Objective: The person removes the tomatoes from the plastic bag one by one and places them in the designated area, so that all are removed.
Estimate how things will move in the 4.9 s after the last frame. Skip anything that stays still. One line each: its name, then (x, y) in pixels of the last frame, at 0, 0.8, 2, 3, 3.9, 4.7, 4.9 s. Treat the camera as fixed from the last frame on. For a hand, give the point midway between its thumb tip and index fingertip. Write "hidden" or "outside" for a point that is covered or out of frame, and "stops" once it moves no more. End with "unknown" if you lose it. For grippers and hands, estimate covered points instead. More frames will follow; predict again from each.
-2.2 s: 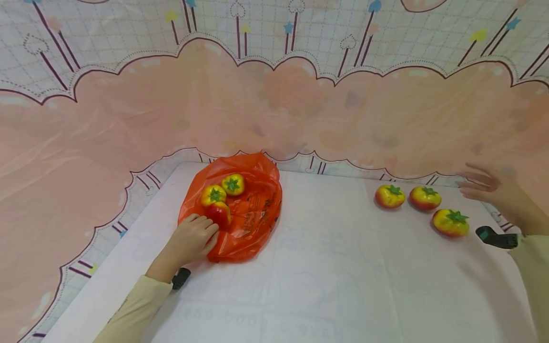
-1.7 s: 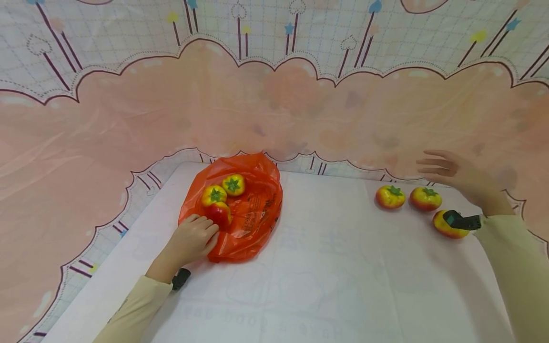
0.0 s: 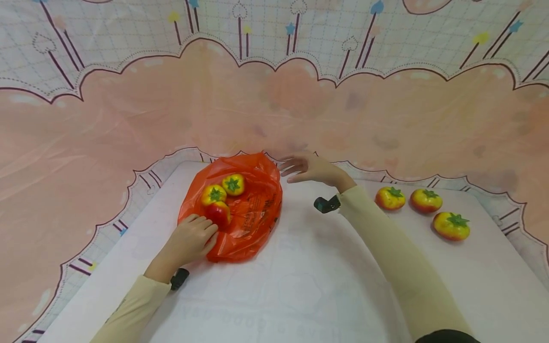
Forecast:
red and yellow tomato: (218, 214) (218, 214) (218, 214) (224, 212) (228, 212) stops
right hand: (276, 171) (232, 186) (210, 202) (222, 205) stops

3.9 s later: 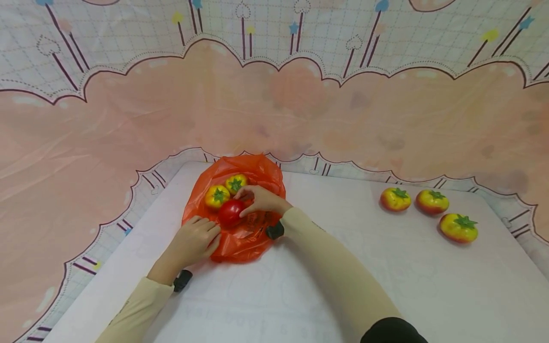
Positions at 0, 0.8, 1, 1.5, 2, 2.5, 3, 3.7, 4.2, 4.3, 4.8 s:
red and yellow tomato: (232, 212) (233, 212) (232, 211) (231, 207) (234, 208) (234, 212) (233, 211) (240, 199) (255, 190) (258, 189) (278, 181)
right hand: (232, 207) (231, 207) (229, 206) (227, 202) (227, 204) (225, 209) (227, 208) (237, 196) (251, 186) (255, 185) (273, 177)

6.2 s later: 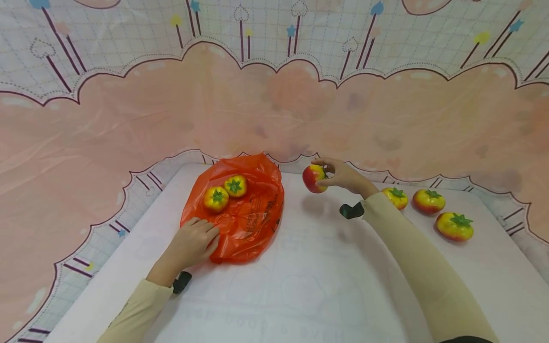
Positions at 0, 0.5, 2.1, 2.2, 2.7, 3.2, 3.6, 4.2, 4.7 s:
red and yellow tomato: (315, 178) (322, 177) (345, 178) (346, 179) (348, 182) stops
right hand: (308, 174) (315, 174) (339, 176) (340, 176) (341, 180) (341, 181) (344, 179) stops

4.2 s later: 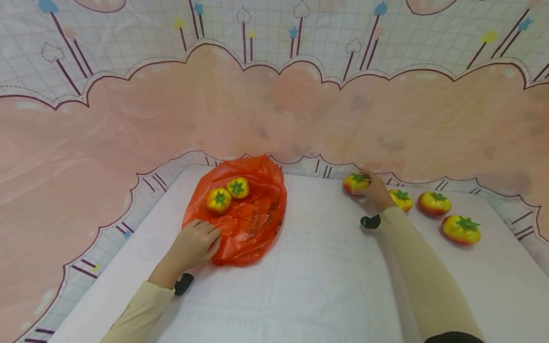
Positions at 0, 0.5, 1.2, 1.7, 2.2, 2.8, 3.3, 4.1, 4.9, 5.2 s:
red and yellow tomato: (357, 184) (354, 185) (345, 184) stops
right hand: (350, 180) (349, 182) (345, 183) (348, 180) (350, 173) (352, 164) (349, 157) (296, 164) (253, 180) (246, 182)

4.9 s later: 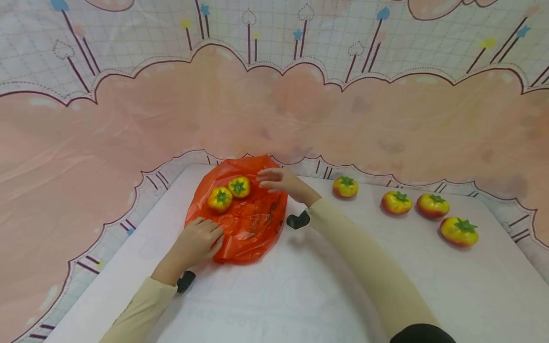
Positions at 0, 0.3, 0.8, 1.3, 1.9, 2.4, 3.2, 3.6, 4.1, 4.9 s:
right hand: (255, 180) (248, 182) (246, 181) (245, 181) (242, 184) (239, 185) (237, 187) (240, 186) stops

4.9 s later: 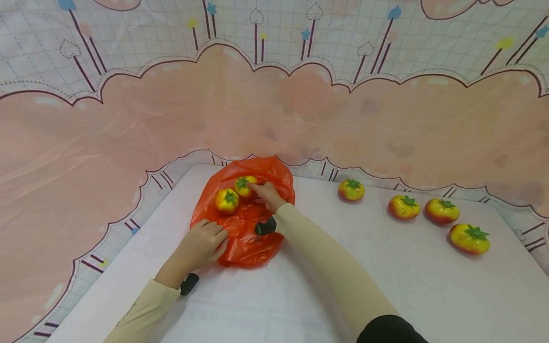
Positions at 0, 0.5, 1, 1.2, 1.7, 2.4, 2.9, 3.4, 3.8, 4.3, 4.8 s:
red and yellow tomato: (246, 187) (249, 187) (250, 187) (251, 188) (254, 189) (268, 189) (289, 193) (306, 198) (322, 202) (344, 207) (363, 209)
right hand: (248, 185) (251, 184) (250, 184) (252, 185) (256, 184) (269, 183) (290, 184) (307, 189) (325, 193) (348, 198) (368, 200)

